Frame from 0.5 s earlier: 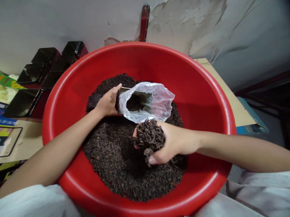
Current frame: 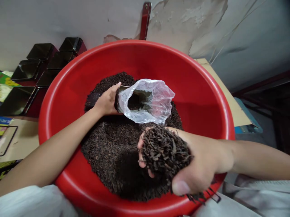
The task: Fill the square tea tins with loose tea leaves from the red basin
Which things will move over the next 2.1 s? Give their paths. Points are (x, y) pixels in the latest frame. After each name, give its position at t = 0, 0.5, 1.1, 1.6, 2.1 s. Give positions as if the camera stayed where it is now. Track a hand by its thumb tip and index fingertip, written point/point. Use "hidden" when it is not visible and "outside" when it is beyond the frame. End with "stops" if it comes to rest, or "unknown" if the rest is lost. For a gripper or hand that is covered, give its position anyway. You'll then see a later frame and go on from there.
square tea tin with plastic liner: (135, 100) (132, 99) (127, 95) (129, 93) (134, 87)
handful of dark tea leaves: (165, 153) (169, 80) (145, 84) (141, 86) hidden
right hand: (189, 213)/(143, 156) (151, 99)/(148, 80) (136, 95)/(135, 81) (138, 89)/(131, 86) (171, 88)/(175, 85)

